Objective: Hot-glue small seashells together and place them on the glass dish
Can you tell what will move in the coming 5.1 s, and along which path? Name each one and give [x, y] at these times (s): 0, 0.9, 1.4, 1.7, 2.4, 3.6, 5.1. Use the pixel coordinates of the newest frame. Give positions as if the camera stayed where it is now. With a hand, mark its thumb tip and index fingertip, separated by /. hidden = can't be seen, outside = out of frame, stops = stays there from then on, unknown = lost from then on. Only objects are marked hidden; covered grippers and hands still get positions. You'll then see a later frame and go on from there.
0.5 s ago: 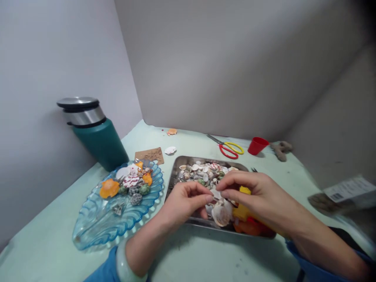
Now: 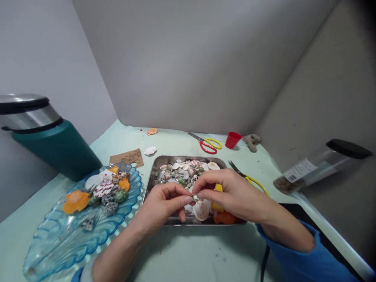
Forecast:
left hand: [193, 197]/[192, 201] [193, 198]/[191, 201] [193, 196]/[192, 199] [194, 197]/[191, 200] [194, 193]/[190, 197] [187, 189]/[186, 188] [187, 190]/[186, 191]
right hand: [202, 192]/[193, 198] [200, 194]/[193, 201] [199, 192]/[193, 198] [197, 193]/[194, 201] [195, 190]/[194, 198] [201, 180]/[191, 176] [198, 191]/[195, 197]

